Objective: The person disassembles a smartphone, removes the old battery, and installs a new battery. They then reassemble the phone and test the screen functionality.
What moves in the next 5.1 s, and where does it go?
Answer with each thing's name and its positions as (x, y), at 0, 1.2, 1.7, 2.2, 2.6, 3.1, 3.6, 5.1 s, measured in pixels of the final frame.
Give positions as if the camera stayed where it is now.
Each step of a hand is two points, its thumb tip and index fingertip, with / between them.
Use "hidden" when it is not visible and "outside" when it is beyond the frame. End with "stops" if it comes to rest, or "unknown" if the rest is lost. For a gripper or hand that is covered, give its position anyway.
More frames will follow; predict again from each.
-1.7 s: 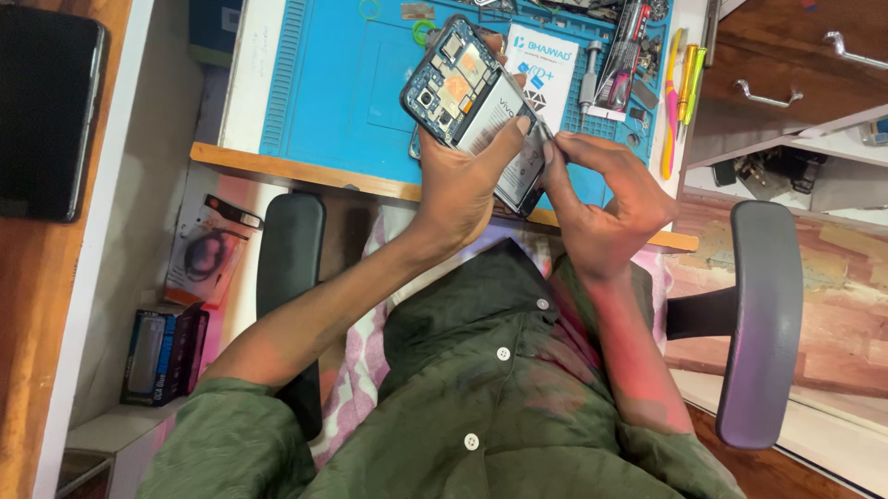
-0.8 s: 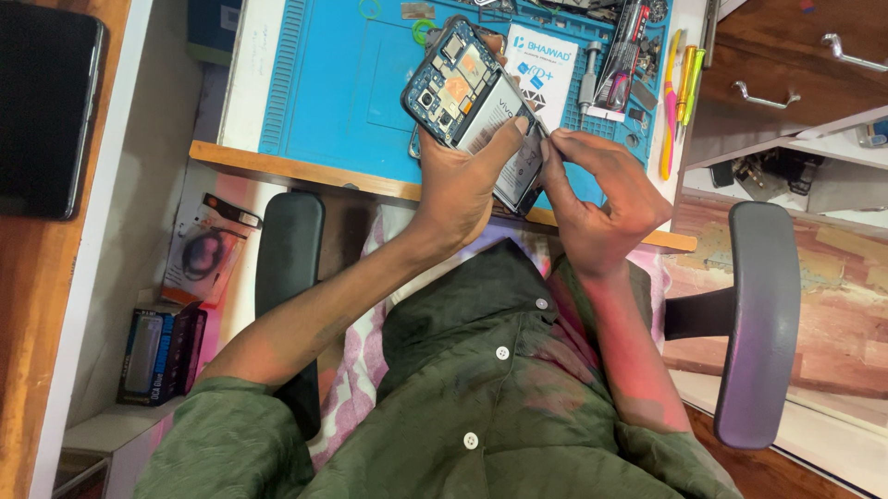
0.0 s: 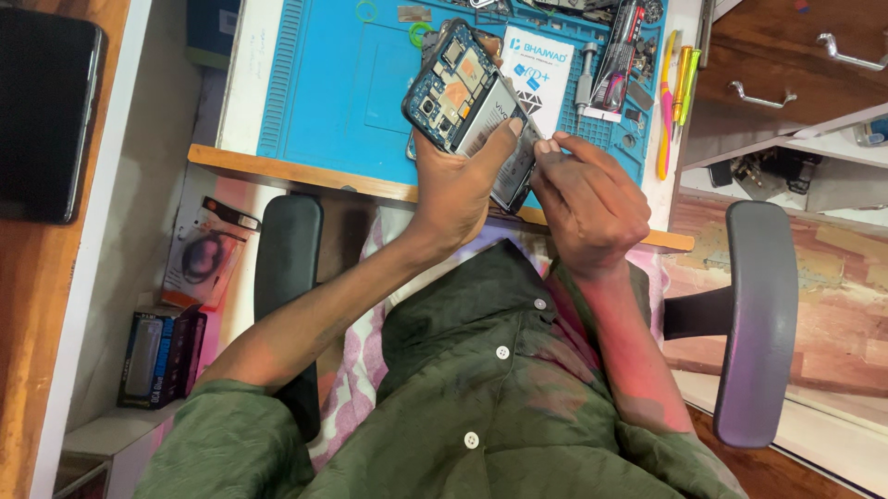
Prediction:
opened smartphone with battery and new screen: (476, 116) (476, 118) (479, 118) (477, 117) (477, 116) (474, 118) (472, 120) (485, 138)
right hand: (534, 161)/(545, 153) (546, 155)/(554, 147) (547, 155)/(555, 146) (534, 153)/(545, 151) (534, 160)/(541, 151) (531, 166)/(541, 156) (527, 168)/(540, 158) (628, 73)/(628, 59)

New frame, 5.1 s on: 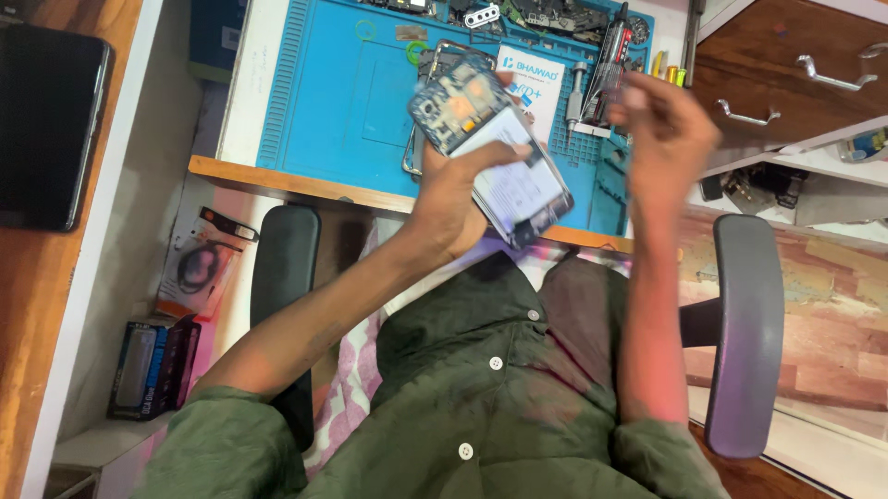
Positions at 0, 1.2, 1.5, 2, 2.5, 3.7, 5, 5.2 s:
opened smartphone with battery and new screen: (491, 150) (499, 141) (488, 131) (478, 125) (480, 124) (504, 151) (606, 117) (561, 120)
left hand: (522, 153)/(507, 76) (530, 157)/(522, 76) (521, 144)/(510, 69) (508, 136)/(507, 53) (510, 138)/(505, 53) (508, 101)/(540, 75) (510, 184)/(507, 148) (518, 195)/(507, 169)
right hand: (632, 89)/(632, 75) (546, 133)/(543, 120) (540, 118)/(545, 110) (573, 128)/(562, 113) (542, 150)/(547, 138) (737, 74)/(720, 90) (626, 122)/(615, 121) (580, 133)/(571, 130)

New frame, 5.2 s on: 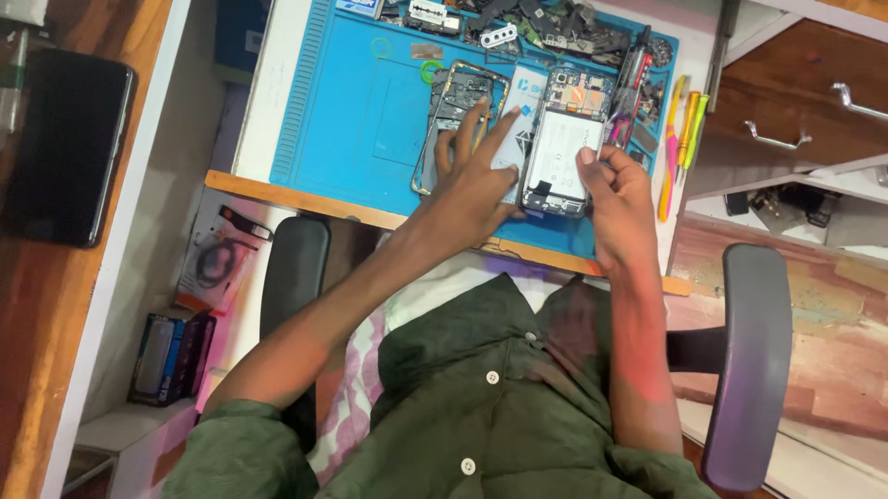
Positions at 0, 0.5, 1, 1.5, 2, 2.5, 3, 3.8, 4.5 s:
opened smartphone with battery and new screen: (566, 143) (544, 141) (574, 137) (589, 170) (617, 190) (572, 205) (543, 210) (555, 192) (558, 190)
left hand: (519, 215)/(510, 189) (525, 185)/(504, 132) (541, 186)/(527, 156) (557, 220)/(539, 189) (593, 278)/(572, 175) (585, 287)/(560, 114) (530, 296)/(535, 107) (556, 278)/(565, 119) (558, 283)/(574, 134)
right hand: (584, 157)/(576, 152) (557, 160)/(553, 154) (615, 145)/(590, 149) (629, 150)/(612, 120) (637, 162)/(586, 114) (599, 183)/(590, 125) (556, 223)/(571, 184) (569, 236)/(584, 174) (570, 242)/(591, 196)

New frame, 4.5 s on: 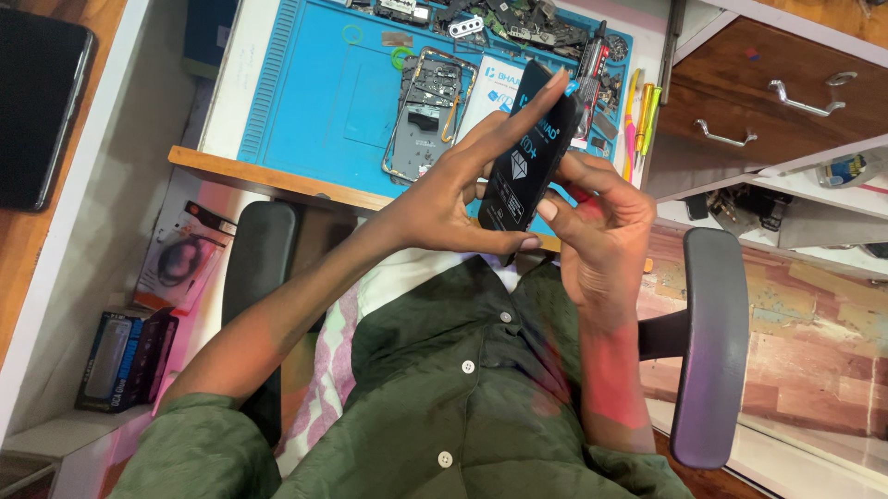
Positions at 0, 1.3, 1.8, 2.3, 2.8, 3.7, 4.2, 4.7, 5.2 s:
opened smartphone with battery and new screen: (529, 155) (530, 163) (527, 163) (528, 164) (526, 165) (525, 164) (494, 123) (494, 100) (494, 101)
left hand: (532, 249)/(541, 94) (529, 261)/(544, 104) (528, 257)/(540, 104) (529, 258)/(543, 111) (530, 258)/(541, 109) (529, 254)/(542, 103) (529, 192)/(464, 34) (488, 118)/(390, 19) (477, 108)/(452, 46)
right hand: (543, 210)/(562, 162) (542, 219)/(565, 179) (540, 217)/(566, 177) (542, 214)/(567, 178) (541, 213)/(563, 173) (543, 213)/(564, 174) (512, 225)/(538, 142) (513, 194)/(508, 170) (514, 197)/(507, 180)

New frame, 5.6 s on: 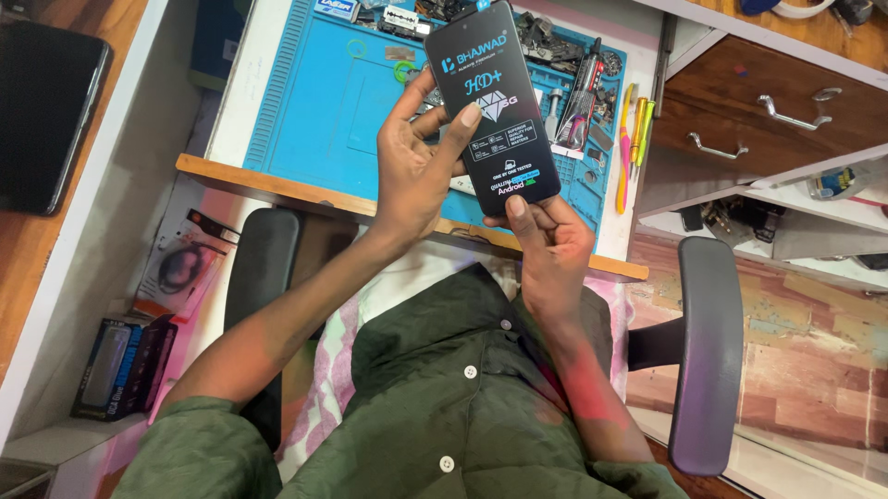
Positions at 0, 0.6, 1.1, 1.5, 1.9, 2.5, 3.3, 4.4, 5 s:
opened smartphone with battery and new screen: (493, 108) (507, 123) (497, 122) (491, 121) (486, 123) (484, 124) (510, 140) (483, 124) (508, 155)
left hand: (472, 114)/(453, 61) (479, 127)/(471, 89) (501, 148)/(454, 83) (500, 142)/(455, 77) (489, 137)/(443, 80) (490, 139)/(445, 75) (509, 169)/(473, 80) (526, 200)/(466, 111) (506, 160)/(499, 108)
right hand: (515, 198)/(506, 183) (542, 203)/(521, 190) (548, 199)/(523, 218) (578, 194)/(522, 185) (508, 209)/(509, 186) (559, 198)/(527, 207) (550, 196)/(540, 181) (506, 207)/(522, 185) (514, 182)/(511, 146)

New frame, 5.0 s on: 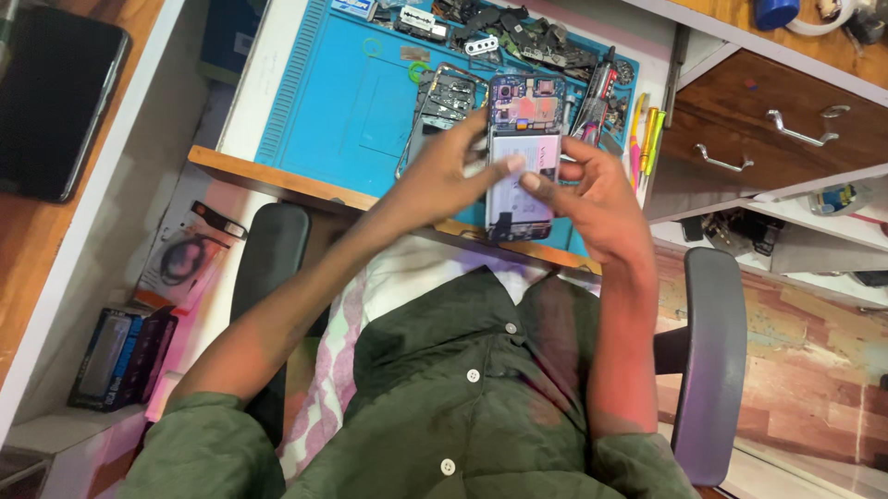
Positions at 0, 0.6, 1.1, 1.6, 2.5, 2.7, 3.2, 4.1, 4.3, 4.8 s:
opened smartphone with battery and new screen: (524, 157) (517, 131) stops
hollow phone housing frame: (441, 128) (441, 128) (439, 122) (435, 118) (437, 102) (436, 66) (503, 107) (521, 123) (516, 110) (524, 106)
left hand: (519, 162)/(514, 109) (465, 208)/(450, 80) (448, 196)/(438, 76) (449, 183)/(434, 70) (449, 146)/(420, 41) (445, 118)/(405, 12) (471, 143)/(499, 52) (490, 145)/(498, 114) (489, 141)/(494, 119) (511, 172)/(512, 137)
right hand: (527, 184)/(525, 148) (515, 141)/(550, 134) (466, 163)/(531, 108) (474, 167)/(536, 102) (441, 179)/(451, 149) (436, 182)/(449, 143) (535, 129)/(519, 118) (546, 106)/(593, 67) (531, 115)/(522, 102) (528, 109)/(543, 73)

